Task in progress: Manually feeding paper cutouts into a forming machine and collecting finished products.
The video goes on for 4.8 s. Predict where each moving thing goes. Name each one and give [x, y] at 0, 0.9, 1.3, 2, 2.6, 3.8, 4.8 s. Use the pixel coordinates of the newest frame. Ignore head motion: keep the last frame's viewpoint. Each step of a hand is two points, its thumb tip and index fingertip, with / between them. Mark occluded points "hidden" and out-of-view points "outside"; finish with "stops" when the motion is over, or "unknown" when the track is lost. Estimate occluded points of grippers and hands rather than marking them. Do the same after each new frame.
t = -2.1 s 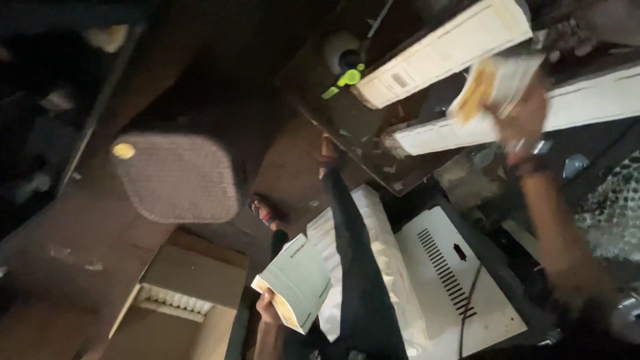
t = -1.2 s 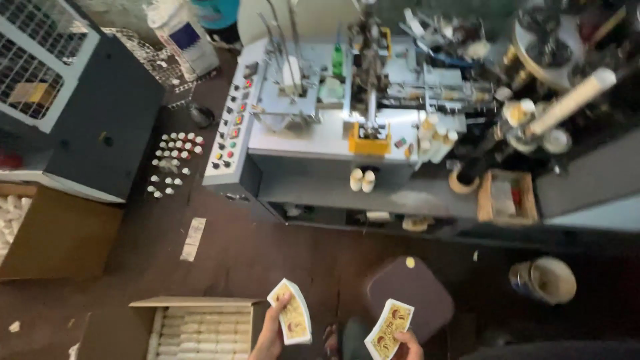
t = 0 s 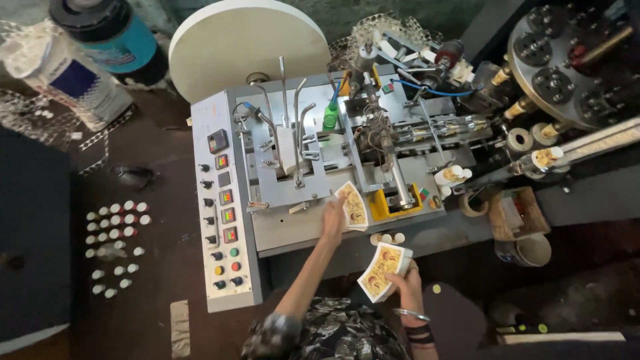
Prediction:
thick stack of printed cup blanks: [352, 206] [382, 79] stops
stack of printed cup blanks: [384, 271] [331, 183] [354, 115] [344, 92] [321, 121] [386, 125] [310, 122]
left hand: [346, 201]/[347, 202] [358, 181]/[368, 182] [393, 140]/[385, 117] [373, 108]/[384, 107] [386, 151]/[396, 146] [346, 113]/[349, 107] [382, 71]/[382, 68]
right hand: [394, 274]/[400, 258] [345, 171]/[355, 137] [404, 144]/[384, 134] [413, 127]/[423, 100] [401, 112]/[370, 102] [391, 135]/[392, 130] [399, 72]/[388, 76]

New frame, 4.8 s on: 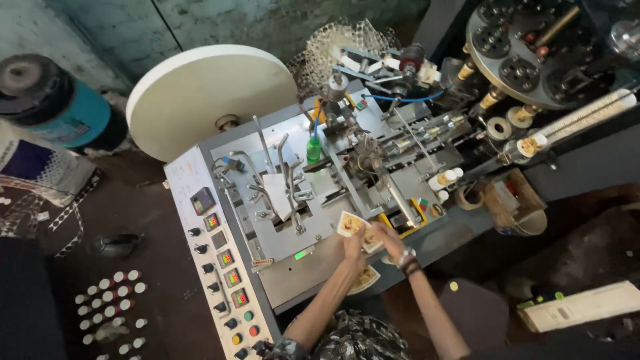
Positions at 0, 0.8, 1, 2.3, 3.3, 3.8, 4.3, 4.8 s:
squared stack of printed cup blanks: [355, 228] [335, 250] [328, 269] [305, 264] stops
thin bunch of printed cup blanks: hidden hidden hidden hidden [340, 273] [315, 286] [309, 262] hidden
left hand: [360, 221]/[357, 219] [330, 267]/[316, 236] [332, 274]/[318, 240] [301, 280]/[286, 261] [334, 278]/[324, 246] [315, 287]/[309, 274] [302, 281]/[287, 262] [304, 278]/[285, 258]
right hand: [376, 223]/[363, 225] [347, 266]/[353, 248] [336, 288]/[336, 267] [334, 265]/[335, 244] [341, 288]/[341, 263] [325, 304]/[326, 285] [324, 271]/[321, 246] [364, 241]/[368, 222]

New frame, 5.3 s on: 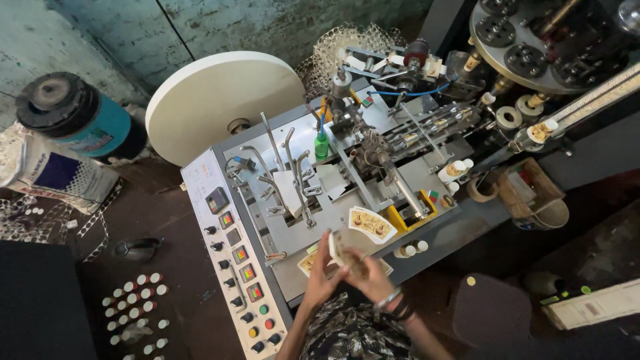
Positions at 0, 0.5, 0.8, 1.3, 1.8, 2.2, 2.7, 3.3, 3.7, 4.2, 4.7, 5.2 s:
thin bunch of printed cup blanks: [346, 256] [331, 281] [323, 285] [323, 261] hidden hidden hidden hidden hidden hidden hidden hidden
thin bunch of printed cup blanks: hidden hidden hidden hidden [370, 231] [348, 266] [336, 288] [330, 292] [319, 262] hidden hidden hidden
single paper cup blank: hidden hidden hidden hidden hidden [349, 249] [349, 249] [349, 249] [349, 249] [357, 262] [360, 219] hidden
left hand: [349, 270]/[327, 234] [332, 280]/[326, 270] [322, 279]/[316, 270] [315, 281]/[300, 260] [317, 280]/[301, 260] [345, 281]/[327, 246] [340, 294]/[326, 260] [332, 290]/[323, 281] [315, 281]/[299, 260] [315, 282]/[294, 260] [312, 278]/[291, 259] [316, 272]/[305, 254]
right hand: [351, 267]/[359, 241] [340, 299]/[337, 276] [332, 297]/[334, 283] [341, 264]/[340, 240] [373, 247]/[380, 228] [353, 280]/[358, 261] [345, 320]/[343, 289] [341, 312]/[337, 291] [334, 271]/[328, 247] [380, 272]/[374, 261] [376, 231]/[375, 219] [368, 244]/[379, 225]

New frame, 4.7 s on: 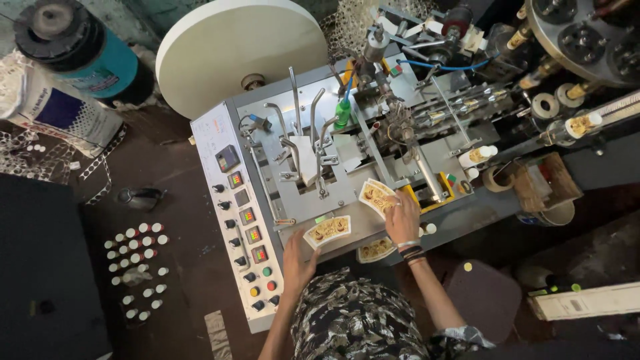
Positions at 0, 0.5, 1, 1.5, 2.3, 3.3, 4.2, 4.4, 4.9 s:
thin bunch of printed cup blanks: hidden [385, 202] [354, 253] [350, 252] [330, 232] hidden hidden hidden hidden
thin bunch of printed cup blanks: hidden hidden hidden hidden hidden [346, 252] [294, 252] [299, 253] [338, 251]
left hand: [319, 250]/[300, 230] [325, 245]/[315, 225] [356, 252]/[353, 223] [353, 250]/[346, 242] [322, 253]/[308, 231] [345, 252]/[340, 243] [288, 249]/[266, 238] [293, 250]/[272, 236] [341, 250]/[334, 233]
right hand: [389, 209]/[390, 197] [379, 221]/[393, 203] [361, 286]/[363, 251] [355, 270]/[355, 245] [361, 230]/[368, 206] [354, 269]/[352, 245] [347, 240]/[341, 213] [347, 247]/[345, 215] [346, 267]/[349, 253]

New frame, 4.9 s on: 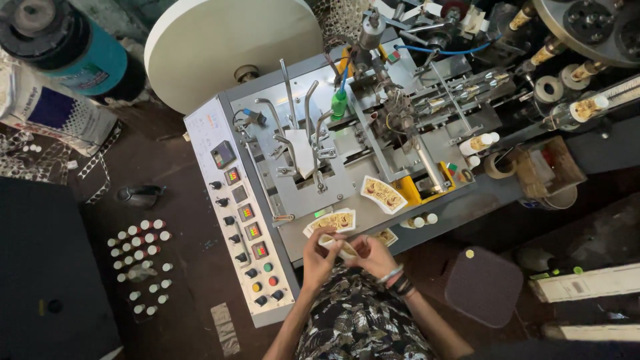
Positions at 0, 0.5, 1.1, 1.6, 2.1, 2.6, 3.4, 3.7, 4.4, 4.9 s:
thin bunch of printed cup blanks: [338, 246] [330, 227] hidden hidden hidden hidden hidden hidden hidden hidden
thin bunch of printed cup blanks: hidden hidden hidden [382, 194] [352, 235] [346, 250] [283, 251] [316, 249] [331, 224] hidden
left hand: [341, 245]/[333, 228] [326, 245]/[310, 224] [329, 235]/[318, 223] [335, 241]/[308, 224] [357, 246]/[338, 209] [348, 247]/[342, 236] [277, 246]/[254, 235] [310, 242]/[292, 224] [321, 243]/[306, 220] [322, 244]/[308, 219]
right hand: [346, 262]/[349, 247] [344, 237]/[341, 206] [337, 230]/[344, 217] [385, 209]/[391, 191] [359, 254]/[359, 228] [354, 269]/[351, 242] [342, 236]/[338, 207] [338, 253]/[344, 228] [345, 233]/[343, 205] [386, 211]/[394, 193]

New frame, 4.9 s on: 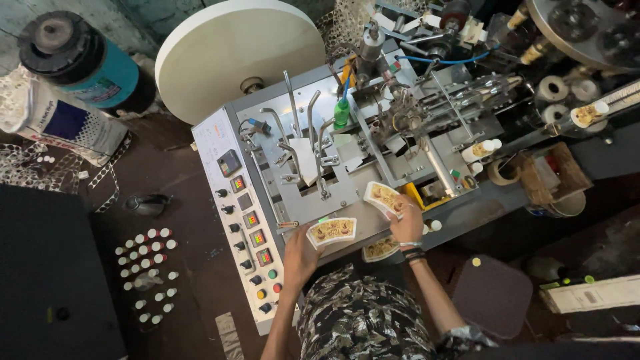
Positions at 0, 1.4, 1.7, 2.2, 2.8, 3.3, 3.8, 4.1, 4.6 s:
thin bunch of printed cup blanks: hidden hidden hidden [384, 202] [347, 247] [331, 244] [330, 227] hidden hidden
thin bunch of printed cup blanks: hidden hidden hidden hidden hidden hidden hidden [380, 199] [349, 234]
left hand: [323, 249]/[309, 225] [323, 247]/[309, 222] [322, 248]/[307, 223] [325, 248]/[312, 223] [347, 245]/[343, 236] [329, 248]/[321, 232] [319, 245]/[303, 222] [320, 246]/[299, 221] [353, 246]/[335, 210]
right hand: [387, 216]/[394, 198] [343, 238]/[340, 212] [364, 220]/[373, 199] [381, 218]/[393, 199] [354, 262]/[351, 240] [340, 260]/[342, 244] [363, 211]/[375, 193] [380, 213]/[391, 195] [363, 253]/[362, 232]

